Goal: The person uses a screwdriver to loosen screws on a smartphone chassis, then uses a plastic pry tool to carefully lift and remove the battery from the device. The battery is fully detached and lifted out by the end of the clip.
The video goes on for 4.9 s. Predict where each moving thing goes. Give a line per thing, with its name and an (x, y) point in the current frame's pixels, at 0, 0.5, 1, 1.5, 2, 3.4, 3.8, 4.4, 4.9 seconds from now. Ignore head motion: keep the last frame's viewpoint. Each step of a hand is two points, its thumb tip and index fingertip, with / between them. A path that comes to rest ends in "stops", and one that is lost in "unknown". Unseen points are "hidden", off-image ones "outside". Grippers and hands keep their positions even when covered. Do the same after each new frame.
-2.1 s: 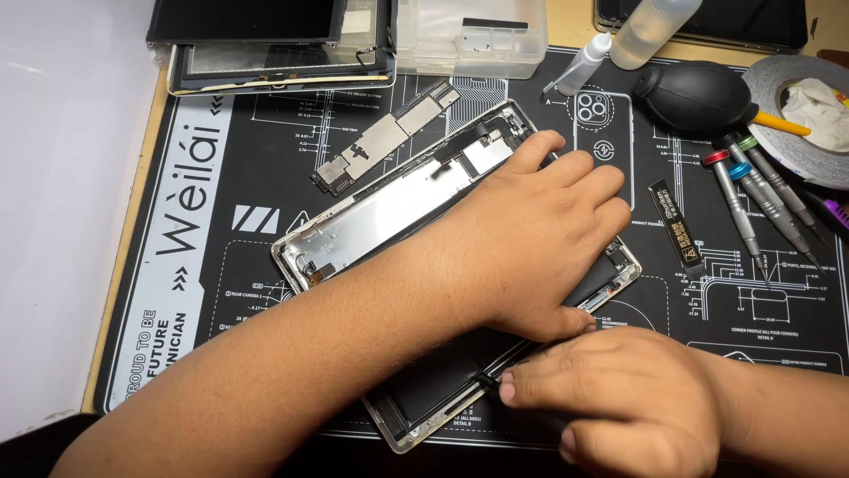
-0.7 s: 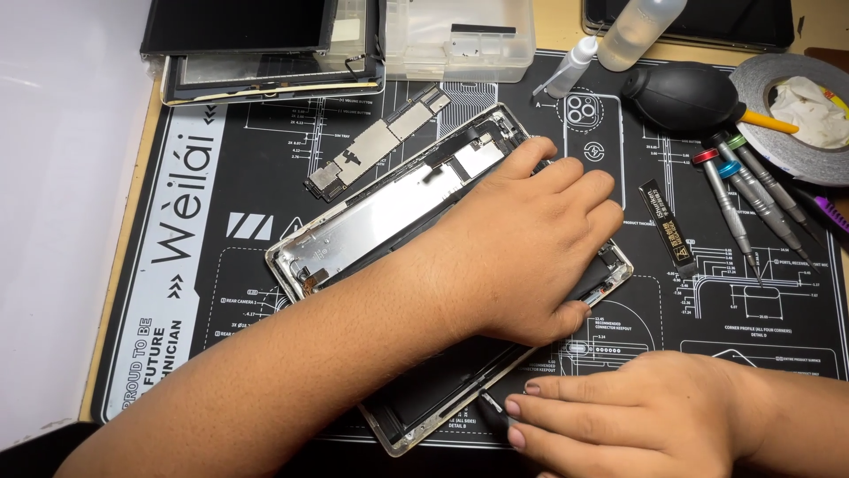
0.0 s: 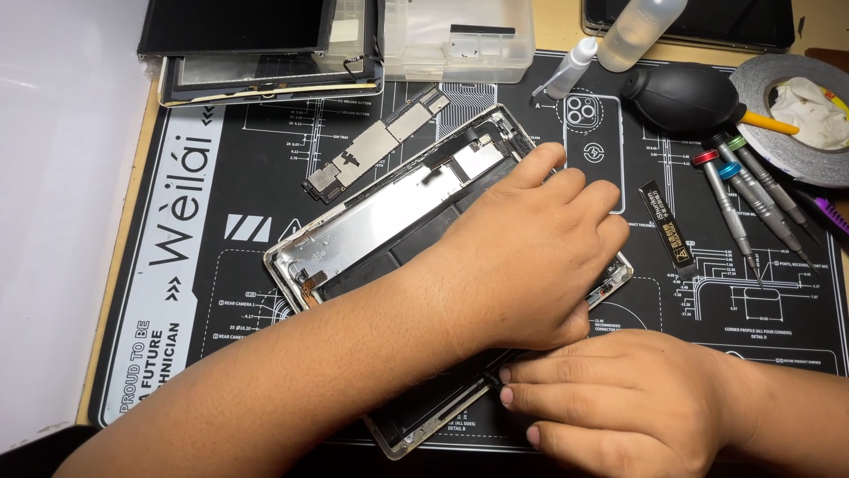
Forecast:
left hand: (587, 297)/(589, 245) (590, 296)/(591, 246) (594, 296)/(593, 248) (600, 287)/(598, 243) (606, 296)/(604, 255) (608, 292)/(586, 242) (616, 292)/(587, 231) (504, 173)/(501, 158) (382, 228)/(400, 245)
right hand: (571, 448)/(535, 432) (522, 447)/(507, 421) (508, 429)/(504, 411) (522, 415)/(513, 399) (514, 410)/(499, 401) (522, 410)/(497, 384) (532, 396)/(508, 368) (531, 401)/(501, 374) (522, 396)/(503, 369)

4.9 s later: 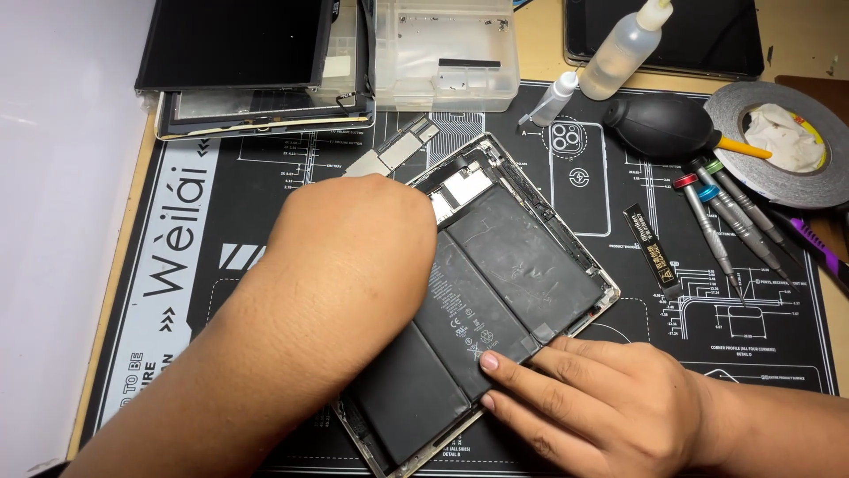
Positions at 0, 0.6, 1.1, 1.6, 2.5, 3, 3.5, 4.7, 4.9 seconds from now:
left hand: (375, 255)/(393, 271) (457, 281)/(410, 245) (382, 252)/(403, 256) (382, 247)/(404, 252) (546, 323)/(474, 247) (590, 342)/(577, 286) (554, 365)/(592, 253) (554, 356)/(579, 271) (558, 357)/(576, 275)
right hand: (515, 421)/(495, 394) (532, 422)/(506, 397) (534, 422)/(506, 391) (531, 420)/(507, 397) (528, 432)/(499, 405) (520, 420)/(498, 404) (522, 427)/(510, 414) (535, 454)/(534, 430) (532, 454)/(535, 426)

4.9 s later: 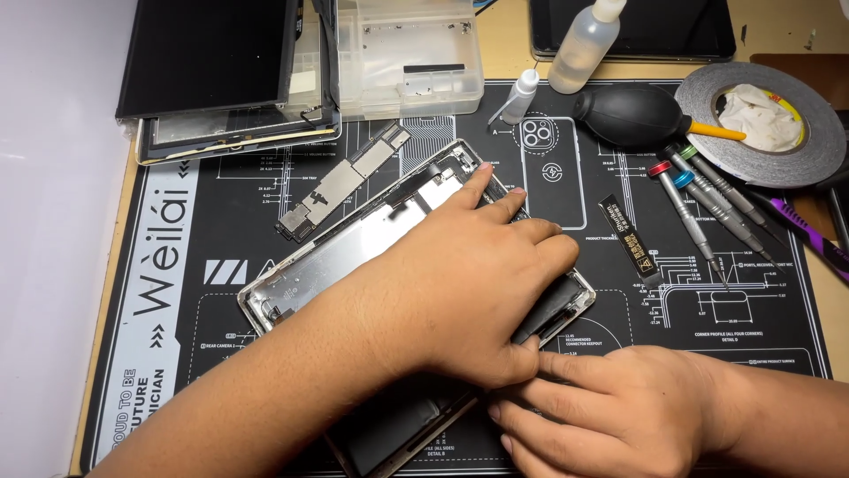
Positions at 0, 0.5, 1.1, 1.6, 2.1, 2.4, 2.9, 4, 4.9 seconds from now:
black tweezers: hidden hidden hidden hidden hidden (676, 293) (610, 256) (601, 265) (600, 269)
left hand: (533, 352)/(548, 270) (534, 345)/(544, 273) (534, 330)/(535, 278) (533, 328)/(532, 274) (536, 340)/(571, 227) (543, 349)/(594, 166) (548, 340)/(581, 163) (390, 257)/(354, 267) (385, 273)/(354, 265)
right hand: (508, 450)/(510, 422) (506, 450)/(508, 423) (506, 449)/(507, 424) (507, 451)/(508, 425) (545, 455)/(546, 441) (630, 301)/(642, 345) (546, 275)/(540, 307) (546, 288)/(544, 304) (550, 287)/(542, 305)

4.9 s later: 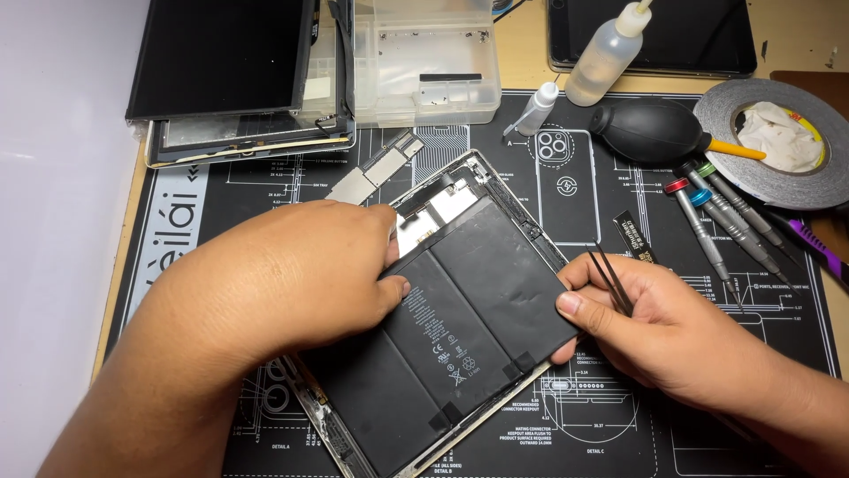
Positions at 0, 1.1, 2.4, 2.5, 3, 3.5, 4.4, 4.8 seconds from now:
black tablet battery: (440, 332) (447, 320) (584, 225) (587, 231) (567, 274) (563, 246) (644, 301) (638, 307)
black tweezers: (613, 284) (628, 274) (846, 197) (837, 181) (741, 224) (703, 246) (743, 211) (745, 217)
left hand: (396, 284)/(363, 274) (429, 278)/(382, 286) (610, 265)/(551, 292) (612, 303)/(584, 301) (551, 272)/(529, 288) (523, 202)/(510, 235) (543, 303)/(548, 67) (445, 302)/(390, 49)
right hand: (561, 301)/(552, 318) (578, 284)/(571, 300) (825, 182)/(760, 174) (795, 185)/(719, 134) (666, 258)/(616, 236) (622, 285)/(608, 242) (697, 226)/(631, 209) (698, 238)/(629, 215)

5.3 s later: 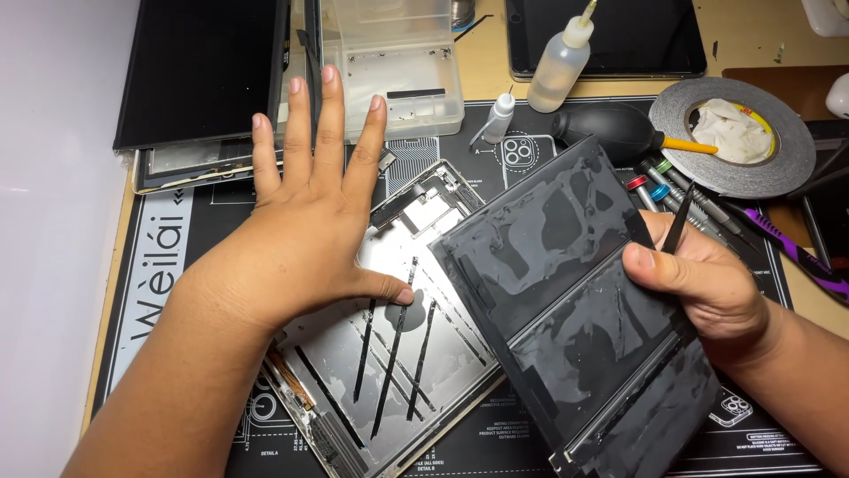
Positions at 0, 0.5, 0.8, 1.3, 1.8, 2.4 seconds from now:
black tablet battery: (581, 319) (580, 319) (578, 317) (599, 293) (604, 292) (623, 284)
black tweezers: (677, 228) (675, 229) (675, 227) (690, 202) (693, 197) (698, 189)
left hand: (418, 305)/(376, 99) (417, 293)/(365, 86) (414, 292)/(384, 95) (408, 298)/(407, 211) (410, 297)/(393, 252) (408, 262)/(394, 243)
right hand: (633, 256)/(584, 248) (634, 255)/(584, 246) (633, 249)/(581, 238) (650, 216)/(592, 204) (652, 212)/(593, 201) (668, 203)/(602, 217)

